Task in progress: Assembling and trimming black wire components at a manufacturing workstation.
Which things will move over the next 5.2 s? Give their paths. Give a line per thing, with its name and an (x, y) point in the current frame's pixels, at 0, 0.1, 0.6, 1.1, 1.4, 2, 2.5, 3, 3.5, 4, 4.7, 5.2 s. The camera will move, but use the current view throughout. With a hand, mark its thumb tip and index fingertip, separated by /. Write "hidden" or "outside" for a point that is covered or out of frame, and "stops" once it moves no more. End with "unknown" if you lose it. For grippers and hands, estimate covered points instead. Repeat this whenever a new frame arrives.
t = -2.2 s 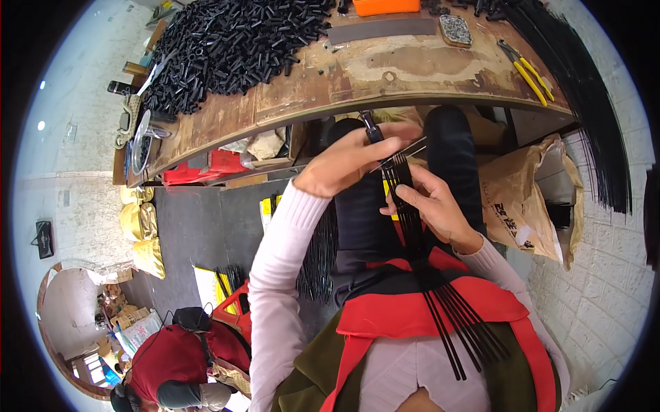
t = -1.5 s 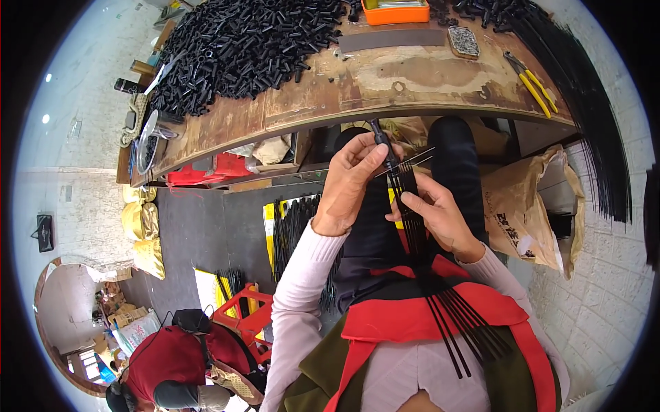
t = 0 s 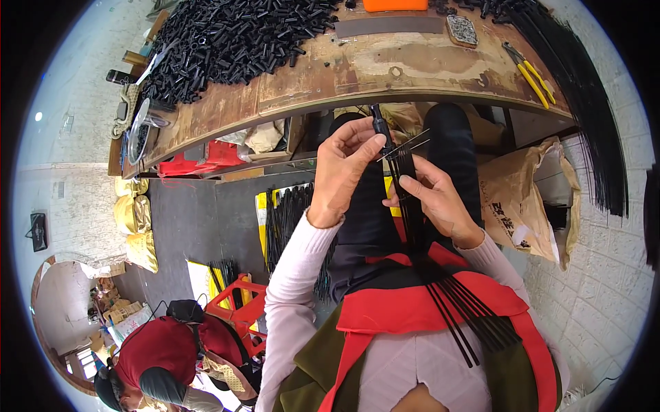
bundle of black umbrella ribs with plastic runner: (408, 204) (408, 204) (406, 205) (405, 204) (382, 173) (360, 163) (357, 160) (363, 161) (365, 151) (354, 156) stops
left hand: (382, 139)/(380, 123) (382, 140)/(375, 124) (383, 165)/(355, 130) (379, 161)/(376, 124) (378, 166)/(369, 139) (351, 147)/(347, 124) (347, 146)/(345, 118) (345, 137)/(355, 121) (353, 136)/(364, 123) (379, 145)/(371, 128) (388, 139)/(379, 126) (390, 144)/(390, 133)
right hand: (402, 180)/(388, 162) (402, 179)/(389, 161) (398, 179)/(384, 167) (400, 181)/(383, 171) (394, 176)/(381, 161) (371, 164)/(368, 154) (369, 159)/(366, 155) (378, 158)/(373, 154) (386, 151)/(383, 143) (379, 156)/(381, 145) (383, 152)/(383, 143) (387, 156)/(384, 153)

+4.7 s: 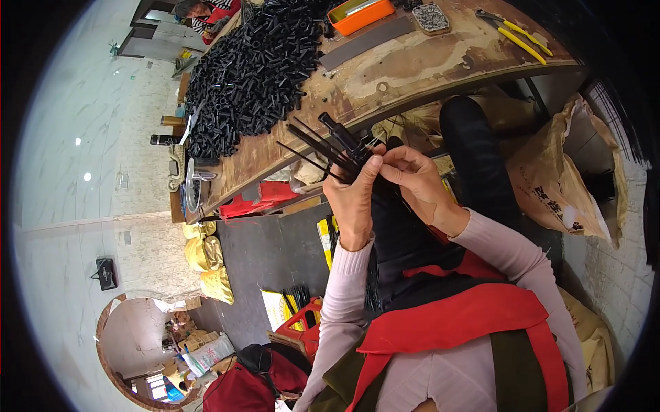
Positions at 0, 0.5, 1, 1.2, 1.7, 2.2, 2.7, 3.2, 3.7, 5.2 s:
bundle of black umbrella ribs with plastic runner: (357, 171) (357, 175) (363, 176) (358, 169) (388, 153) (389, 159) (393, 184) (399, 173) stops
yellow-handled cutting pliers: (516, 34) (516, 34) (516, 34) (516, 34) (512, 32) (504, 145) (451, 170) (463, 173) (455, 158) (461, 185)
left hand: (380, 156)/(371, 146) (381, 161)/(382, 149) (382, 162)/(390, 164) (384, 165)/(393, 163) (410, 162)/(410, 158) (418, 161)/(415, 158) (414, 186)/(424, 159) (423, 178)/(431, 154) (410, 173)/(427, 148) (410, 173)/(415, 178)
right hand: (384, 168)/(383, 159) (388, 171)/(386, 169) (391, 170)/(372, 167) (392, 178)/(375, 172) (513, 45)/(518, 24) (494, 151)/(484, 142) (464, 173)/(434, 145) (473, 201)/(467, 169) (468, 168)/(463, 137) (451, 194)/(473, 205)

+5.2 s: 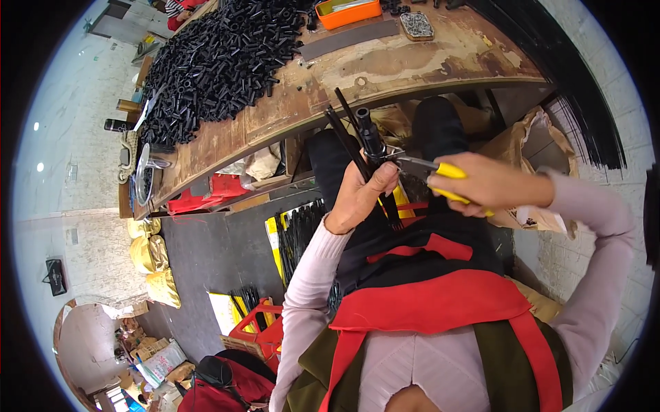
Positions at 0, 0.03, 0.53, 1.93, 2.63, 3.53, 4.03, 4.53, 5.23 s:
bundle of black umbrella ribs with plastic runner: (374, 165) (374, 166) (357, 165) (358, 177) (365, 177) (366, 172) (368, 167) (377, 166) (372, 179)
yellow-handled cutting pliers: (440, 175) (441, 172) (427, 169) (432, 182) (422, 197) (433, 167) (435, 175) (443, 183) (442, 168)
left hand: (391, 164)/(392, 170) (392, 163)/(393, 170) (374, 157)/(371, 152) (382, 179)/(376, 179) (380, 183)/(381, 176) (387, 173)/(382, 171) (384, 170)/(385, 170) (392, 165)/(393, 167) (402, 185)/(395, 156)
right hand: (430, 184)/(447, 195) (433, 182)/(454, 192) (424, 184)/(405, 158) (430, 187)/(418, 191) (417, 202)/(408, 200) (446, 170)/(412, 138) (445, 217)/(432, 184) (448, 210)/(441, 192) (462, 176)/(451, 138)

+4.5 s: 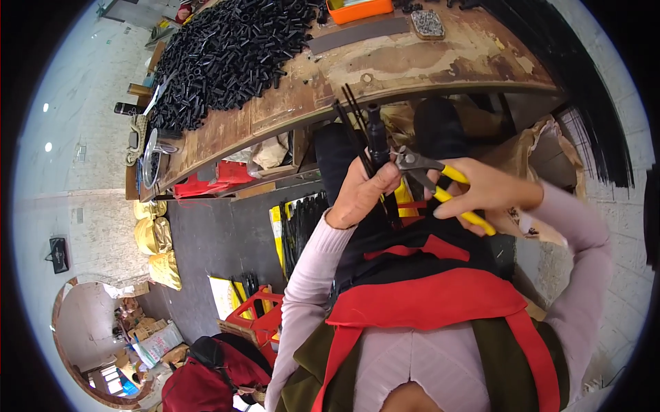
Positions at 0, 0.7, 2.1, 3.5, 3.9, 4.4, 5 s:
bundle of black umbrella ribs with plastic runner: (377, 163) (371, 176) (369, 171) (365, 128) (366, 128) (366, 127) (360, 127)
yellow-handled cutting pliers: (443, 185) (442, 170) (433, 188) (410, 14) (413, 16) (406, 21) (398, 18)
left hand: (392, 163)/(394, 165) (400, 184)/(397, 154) (399, 179)/(390, 163) (381, 113)/(384, 113) (382, 114)/(384, 114) (382, 114)/(383, 114) (376, 115)/(378, 113)
right hand: (445, 213)/(440, 194) (463, 180)/(453, 140) (430, 196)/(429, 198) (417, 16)/(410, 9) (418, 21)/(414, 16) (416, 21)/(409, 18) (411, 19)/(409, 15)

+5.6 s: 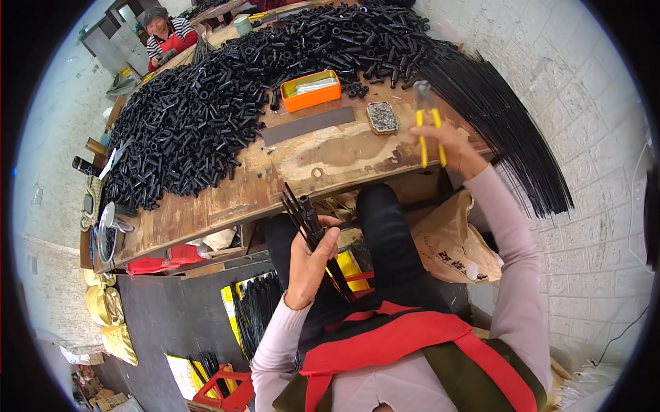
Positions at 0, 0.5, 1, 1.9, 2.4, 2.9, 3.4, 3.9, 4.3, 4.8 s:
bundle of black umbrella ribs with plastic runner: (318, 242) (317, 258) (318, 265) (324, 257) (318, 260) (310, 238) (307, 248) (346, 273) (357, 251) (342, 265)
yellow-handled cutting pliers: (428, 124) (367, 222) (359, 243) (381, 267) (379, 266) (362, 218) (389, 150) stops
left hand: (335, 230)/(337, 225) (302, 253)/(332, 224) (305, 259)/(336, 230) (313, 246)/(343, 247) (308, 255)/(339, 250) (299, 217)/(321, 210) (181, 252)/(200, 239) (348, 267)/(362, 259) (349, 237)/(352, 221) (346, 253)/(334, 245)
right hand: (414, 129)/(409, 127) (345, 238)/(340, 234) (340, 249)/(333, 248) (379, 272)/(368, 261) (377, 266)/(392, 274) (357, 238)/(357, 213) (367, 296)/(355, 286) (370, 283)/(378, 269) (360, 235)/(362, 227) (347, 251)/(351, 240)

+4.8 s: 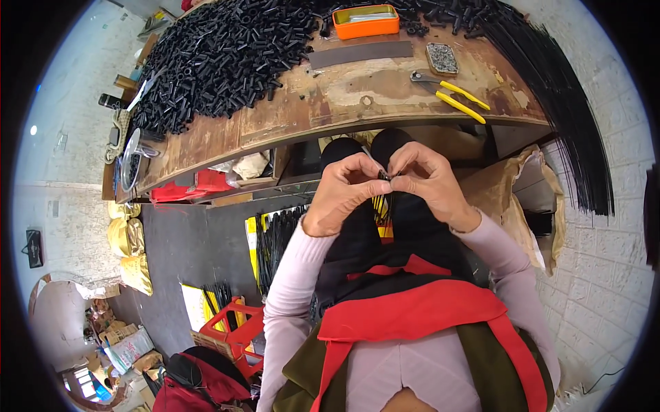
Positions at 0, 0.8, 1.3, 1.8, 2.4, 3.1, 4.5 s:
bundle of black umbrella ribs with plastic runner: (384, 201) (393, 211) (390, 195) (376, 164) (398, 166) (403, 210) (437, 191)
small black plastic notched cap: hidden hidden hidden (429, 27) (415, 105) (433, 155) (452, 142)
left hand: (390, 189)/(378, 177) (400, 192)/(399, 188) (392, 189)/(392, 179) (375, 151)/(374, 138) (417, 154)/(425, 123) (423, 182)/(431, 160) (450, 159)/(439, 147)
right hand: (392, 185)/(398, 175) (418, 189)/(424, 175) (411, 174)/(415, 160) (432, 29)/(431, 26) (428, 111)/(413, 101) (448, 152)/(441, 145) (451, 153)/(464, 127)

